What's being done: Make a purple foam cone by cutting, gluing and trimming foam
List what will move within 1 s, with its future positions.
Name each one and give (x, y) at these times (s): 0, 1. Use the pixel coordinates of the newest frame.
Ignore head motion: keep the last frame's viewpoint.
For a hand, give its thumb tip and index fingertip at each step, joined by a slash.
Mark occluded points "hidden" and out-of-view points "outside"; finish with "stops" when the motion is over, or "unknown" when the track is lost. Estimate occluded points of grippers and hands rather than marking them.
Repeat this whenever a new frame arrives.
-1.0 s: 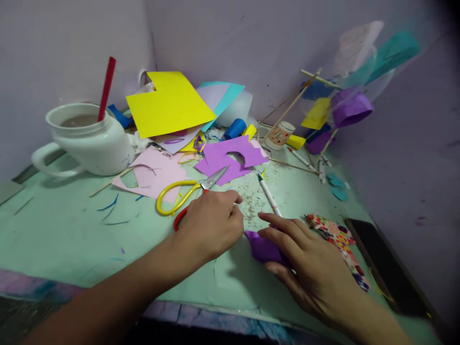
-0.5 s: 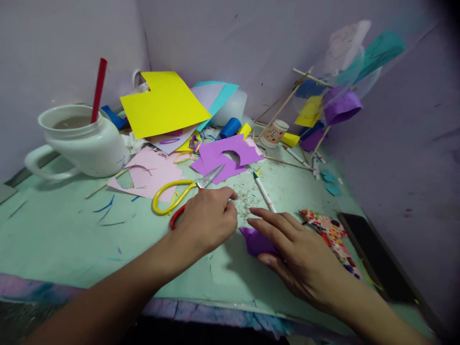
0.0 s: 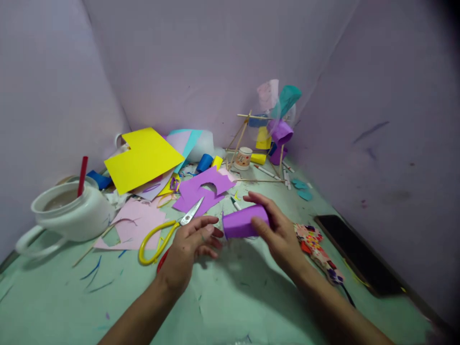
purple foam cone: (244, 222) (231, 219)
left hand: (215, 222)/(217, 219) (210, 221)/(202, 213)
right hand: (254, 207)/(248, 193) (228, 230)/(231, 199)

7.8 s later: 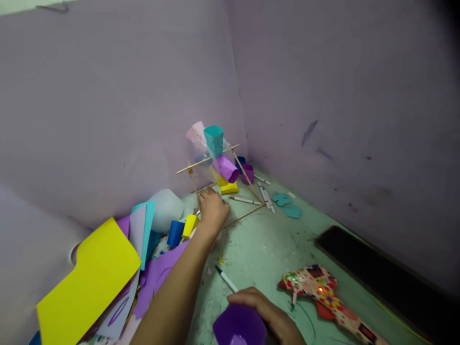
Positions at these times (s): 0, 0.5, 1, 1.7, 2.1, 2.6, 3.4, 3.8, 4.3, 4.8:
printed paper cup: hidden (225, 205) (187, 277) (186, 283) (190, 285) (199, 286) stops
left hand: (228, 198)/(222, 191) (231, 209)/(225, 196) (175, 296)/(184, 276) (177, 300)/(189, 286) (182, 303)/(189, 294) (190, 305)/(203, 287) (192, 304)/(204, 289) (193, 306)/(199, 286) (196, 309)/(202, 288) (197, 312)/(204, 288)

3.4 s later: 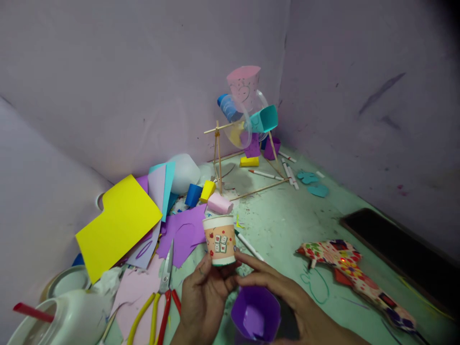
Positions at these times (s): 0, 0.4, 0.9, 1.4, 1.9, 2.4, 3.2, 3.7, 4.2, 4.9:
left hand: (215, 253)/(225, 243) (217, 254)/(221, 240) (221, 256)/(222, 242) (223, 258)/(224, 243) (219, 257)/(220, 242) (220, 259)/(220, 242) (225, 261)/(224, 243) (222, 261)/(219, 236) (230, 265)/(222, 242) (229, 266)/(220, 241)
right hand: outside/(237, 283) outside/(238, 283) outside/(239, 284) outside/(237, 287) outside/(237, 284) outside/(235, 287) outside/(233, 294) outside/(237, 287) stops

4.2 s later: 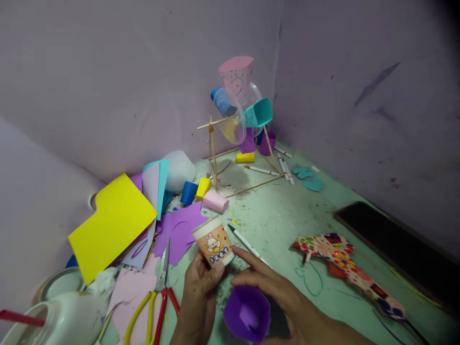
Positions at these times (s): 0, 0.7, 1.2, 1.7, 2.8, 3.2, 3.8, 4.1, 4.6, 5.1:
purple foam cone: (247, 314) (246, 314) (251, 309) (285, 306) (238, 314) (224, 317) (211, 301) (215, 296) (210, 291) (204, 292)
printed paper cup: (213, 242) (214, 244) (209, 240) (253, 192) (255, 199) stops
left hand: (224, 263)/(217, 240) (223, 264)/(215, 238) (222, 257)/(210, 236) (266, 209)/(251, 191) (224, 306)/(216, 274) (228, 318)/(217, 273) (208, 290)/(206, 263) (224, 302)/(218, 270) (221, 308)/(208, 268) (198, 297)/(198, 264)
right hand: outside/(230, 282) outside/(231, 282) outside/(237, 280) (286, 315)/(272, 281) (234, 331)/(224, 272) (217, 339)/(212, 272) (219, 328)/(215, 277) (221, 331)/(216, 277) (228, 326)/(222, 267) (231, 344)/(222, 261)

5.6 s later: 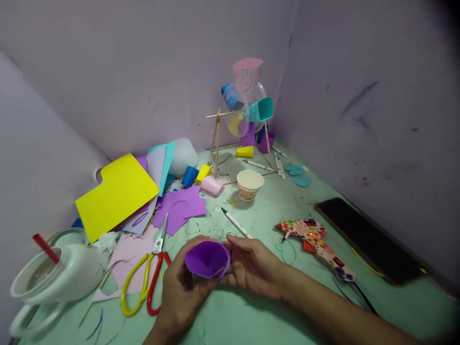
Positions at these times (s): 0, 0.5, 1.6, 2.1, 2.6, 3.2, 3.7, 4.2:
purple foam cone: (208, 261) (225, 267) (217, 279) (217, 280) (208, 271) (216, 258) (243, 215) (244, 218)
left hand: (221, 271)/(206, 241) (219, 270)/(214, 242) (204, 297)/(209, 266) (204, 291)/(209, 264) (191, 277)/(199, 254) (193, 258)/(190, 239) (148, 285)/(153, 260) (158, 260)/(150, 249)
right hand: (225, 237)/(216, 250) (226, 232)/(218, 240) (230, 234)/(208, 244) (230, 238)/(207, 248) (231, 234)/(208, 239) (225, 270)/(217, 224) (273, 201)/(242, 199) (277, 212)/(248, 201)

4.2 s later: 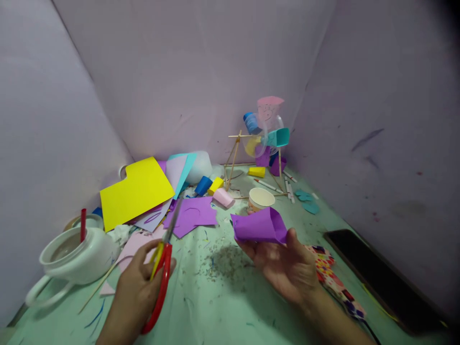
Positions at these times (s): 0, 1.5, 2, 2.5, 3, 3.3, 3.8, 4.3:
purple foam cone: (259, 226) hidden (251, 259) (247, 267) (248, 249) (243, 251) (244, 259) (247, 257)
scissors with yellow and red handles: (163, 251) (218, 268) (204, 269) (189, 274) (195, 271) (199, 272) (198, 274) (197, 276)
left hand: (172, 254)/(163, 244) (210, 278)/(220, 254) (194, 293)/(210, 256) (184, 279)/(200, 260) (188, 284)/(199, 259) (197, 281)/(205, 258) (196, 276)/(207, 256) (188, 289)/(203, 265)

